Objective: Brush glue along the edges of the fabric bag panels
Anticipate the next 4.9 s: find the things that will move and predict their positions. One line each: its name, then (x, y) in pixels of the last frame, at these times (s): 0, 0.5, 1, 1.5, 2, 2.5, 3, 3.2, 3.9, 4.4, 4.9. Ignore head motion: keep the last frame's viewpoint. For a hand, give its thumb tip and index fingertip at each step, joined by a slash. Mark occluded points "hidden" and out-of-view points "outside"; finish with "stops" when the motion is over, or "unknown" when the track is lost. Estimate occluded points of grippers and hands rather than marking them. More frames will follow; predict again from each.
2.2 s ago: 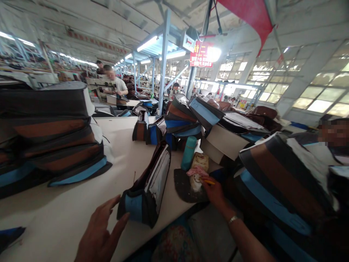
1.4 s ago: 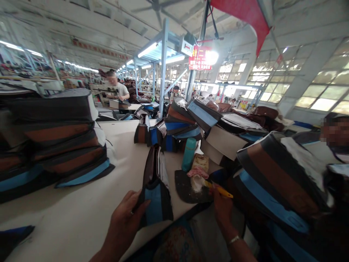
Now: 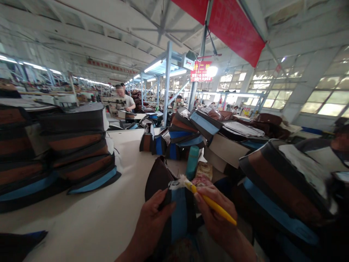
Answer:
yellow-handled glue brush: (207, 199) (221, 198) (226, 214) (218, 214) (213, 205) (244, 190) (210, 214) (205, 214) (167, 195) (155, 205) (223, 214)
dark fabric bag with light blue end stripes: (169, 200) (169, 198) (168, 198) (168, 199) (170, 202) (167, 204) (147, 219) (147, 217) (150, 230) (153, 227) (127, 211)
left hand: (176, 203)/(178, 193) (173, 205)/(175, 193) (183, 209)/(188, 199) (189, 216)/(195, 207) (194, 220)/(198, 212) (156, 195)/(159, 188) (109, 224)/(107, 223) (121, 228)/(114, 218) (132, 210)/(136, 201) (127, 206)/(129, 199) (102, 178)/(100, 174)
right hand: (205, 196)/(202, 192) (210, 194)/(207, 189) (218, 210)/(213, 210) (211, 207)/(209, 210) (204, 204)/(202, 206) (236, 189)/(235, 187) (205, 215)/(207, 209) (199, 214)/(200, 210) (156, 197)/(150, 195) (150, 206)/(144, 205) (214, 211)/(213, 206)

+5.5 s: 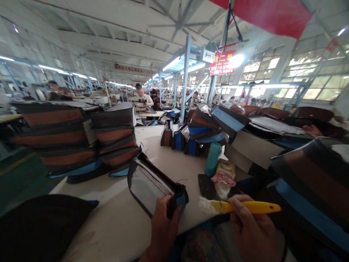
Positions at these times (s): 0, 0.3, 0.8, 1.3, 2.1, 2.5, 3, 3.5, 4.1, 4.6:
yellow-handled glue brush: (240, 207) (205, 195) (191, 190) (205, 196) (232, 197) (213, 208) (200, 221) (229, 196) (177, 211) (172, 201)
dark fabric bag with light blue end stripes: (156, 188) (156, 191) (154, 193) (156, 197) (158, 197) (162, 196) (160, 196) (162, 194) (162, 197) (160, 193)
left hand: (178, 206)/(173, 199) (172, 207)/(172, 203) (169, 205)/(169, 202) (168, 204)/(168, 199) (172, 207)/(177, 205) (183, 211)/(187, 212) (185, 218)/(188, 222) (181, 215)/(186, 212) (142, 195)/(141, 196) (143, 200)/(143, 191)
right hand: (234, 201)/(233, 200) (201, 187)/(199, 192) (186, 187)/(185, 190) (193, 191)/(190, 190) (216, 193)/(215, 187) (202, 204)/(198, 206) (196, 212)/(195, 220) (215, 193)/(217, 199) (183, 197)/(182, 203) (178, 187)/(177, 193)

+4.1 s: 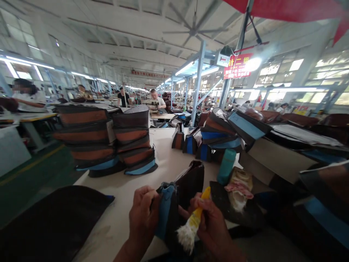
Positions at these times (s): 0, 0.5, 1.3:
yellow-handled glue brush: (195, 217) (190, 206) (196, 176)
left hand: (159, 196)/(158, 197) (160, 201)/(159, 192) (173, 202)/(174, 193)
right hand: (201, 203)/(200, 209) (195, 192)/(194, 198) (195, 166)/(195, 174)

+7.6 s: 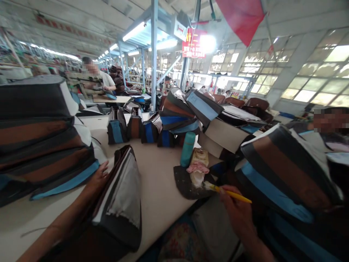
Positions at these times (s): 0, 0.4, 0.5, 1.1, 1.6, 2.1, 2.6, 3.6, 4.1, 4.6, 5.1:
yellow-handled glue brush: (227, 193) (207, 177) (205, 176) (216, 189) (222, 190) (199, 198) (187, 204) (182, 250) (209, 204) (217, 233) (204, 238)
dark fabric bag with brown and blue end stripes: (112, 207) (115, 210) (115, 210) (133, 196) (141, 195) (142, 198) (141, 200) (137, 197) (137, 200) (137, 204) (137, 204)
right hand: (223, 191)/(221, 190) (201, 174)/(202, 175) (200, 173)/(201, 175) (211, 188)/(209, 184) (219, 187)/(218, 186) (191, 196)/(187, 192) (184, 203)/(180, 200) (174, 240)/(167, 238) (195, 201)/(192, 199) (198, 227)/(192, 232) (192, 229)/(185, 238)

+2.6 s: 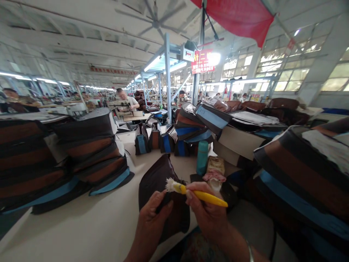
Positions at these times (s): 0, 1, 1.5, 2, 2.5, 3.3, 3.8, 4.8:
yellow-handled glue brush: (195, 194) (190, 220) (213, 195) (215, 211) (207, 216) (158, 230) (172, 188) (178, 179)
dark fabric bag with brown and blue end stripes: (164, 198) (160, 196) (160, 197) (160, 201) (160, 201) (160, 208) (160, 215) (157, 217)
left hand: (174, 201)/(175, 194) (168, 208)/(168, 199) (166, 212)/(171, 202) (172, 215)/(177, 207) (170, 213)/(176, 204) (132, 214)/(127, 206) (137, 210)/(137, 209) (130, 211)/(131, 209)
right hand: (193, 193)/(190, 191) (185, 215)/(179, 208) (202, 192)/(199, 190) (202, 208)/(197, 208) (198, 210)/(193, 214) (165, 208)/(163, 216) (166, 184)/(167, 188) (172, 178)/(170, 180)

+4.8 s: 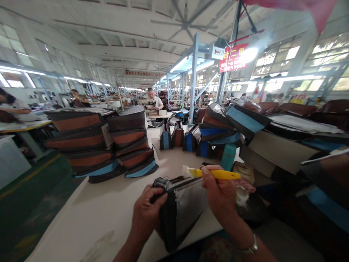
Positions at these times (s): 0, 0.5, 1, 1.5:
yellow-handled glue brush: (212, 174) (276, 202) (267, 209) (270, 213)
dark fabric bag with brown and blue end stripes: (181, 207) (175, 195) (170, 193) (182, 194)
left hand: (164, 193)/(163, 192) (157, 164)/(155, 160) (204, 222)/(189, 211) (198, 219)/(202, 216)
right hand: (205, 172)/(203, 174) (265, 195)/(265, 194) (259, 207)/(259, 205) (267, 207)/(262, 208)

